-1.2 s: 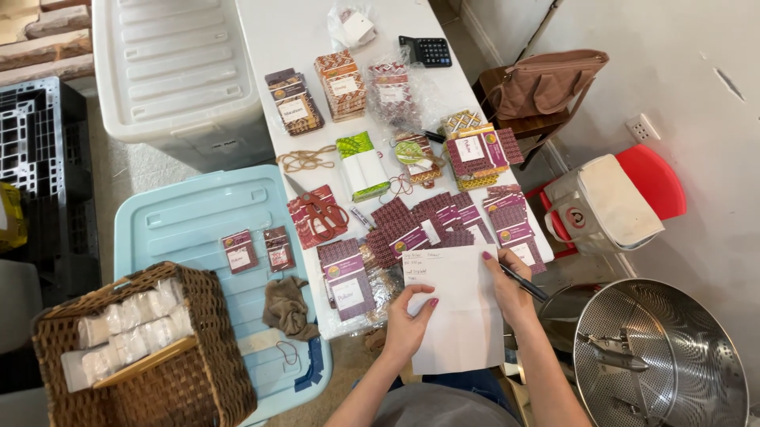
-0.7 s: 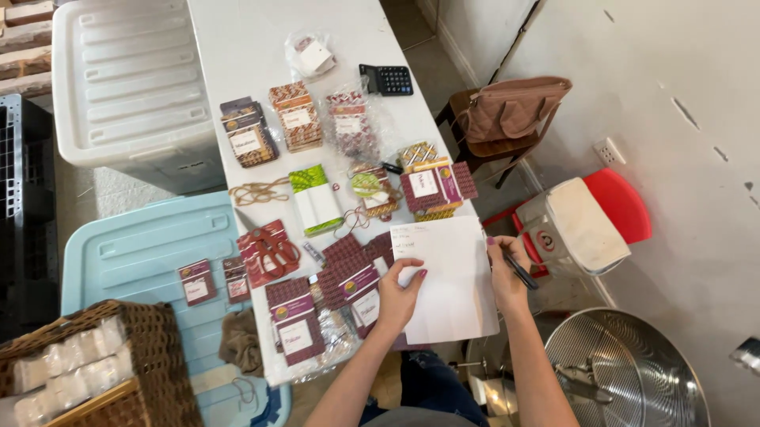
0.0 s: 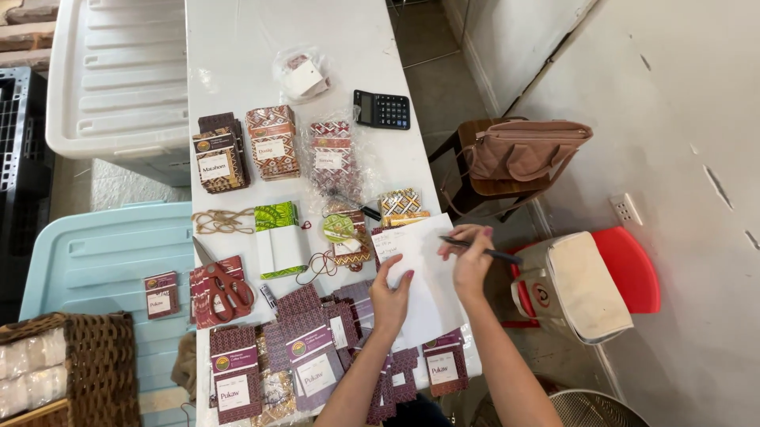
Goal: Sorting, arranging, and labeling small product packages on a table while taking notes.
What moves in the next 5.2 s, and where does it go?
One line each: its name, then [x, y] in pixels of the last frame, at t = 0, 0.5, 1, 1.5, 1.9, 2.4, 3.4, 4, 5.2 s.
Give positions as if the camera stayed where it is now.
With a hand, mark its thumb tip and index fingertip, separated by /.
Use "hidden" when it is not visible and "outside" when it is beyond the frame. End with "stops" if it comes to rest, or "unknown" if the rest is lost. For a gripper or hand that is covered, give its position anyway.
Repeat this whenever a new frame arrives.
black pen: [481, 249] [438, 232] [432, 235] [433, 237] [432, 238] [444, 234] [441, 236] stops
right hand: [488, 228]/[458, 239] [408, 216]/[420, 236] [404, 219]/[417, 240] [408, 221]/[420, 240] [409, 221]/[421, 241] [415, 216]/[427, 236] [419, 218]/[428, 240] [421, 219]/[428, 240] [414, 222]/[423, 244]

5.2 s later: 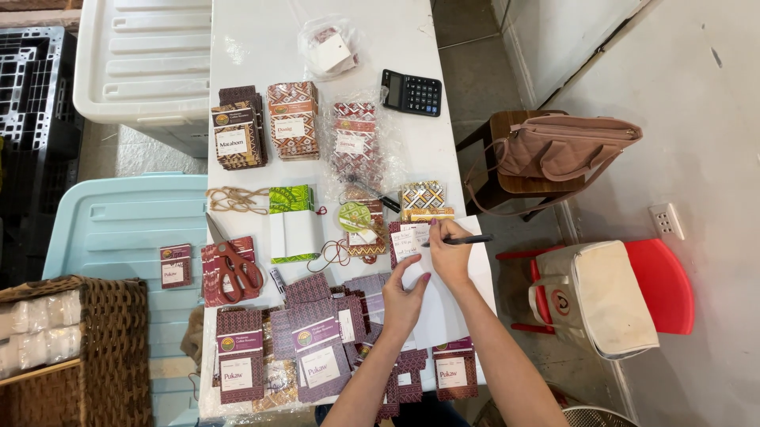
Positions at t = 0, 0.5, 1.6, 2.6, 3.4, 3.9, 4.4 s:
white sheet of paper with handwritten notes: [441, 282] [441, 283] [440, 290] [453, 279] [457, 269] [461, 265] [469, 272]
black pen: [458, 241] [461, 238] [454, 233] [492, 229] [457, 218] [484, 206] [494, 203]
left hand: [432, 279]/[423, 257] [432, 280]/[423, 258] [425, 283]/[418, 261] [443, 278]/[430, 258] [447, 273]/[440, 264] [449, 280]/[439, 267] [453, 280]/[451, 268]
right hand: [435, 220]/[443, 245] [435, 214]/[438, 231] [435, 224]/[439, 227] [465, 210]/[462, 234] [433, 204]/[436, 231] [451, 200]/[451, 212] [470, 203]/[467, 194]

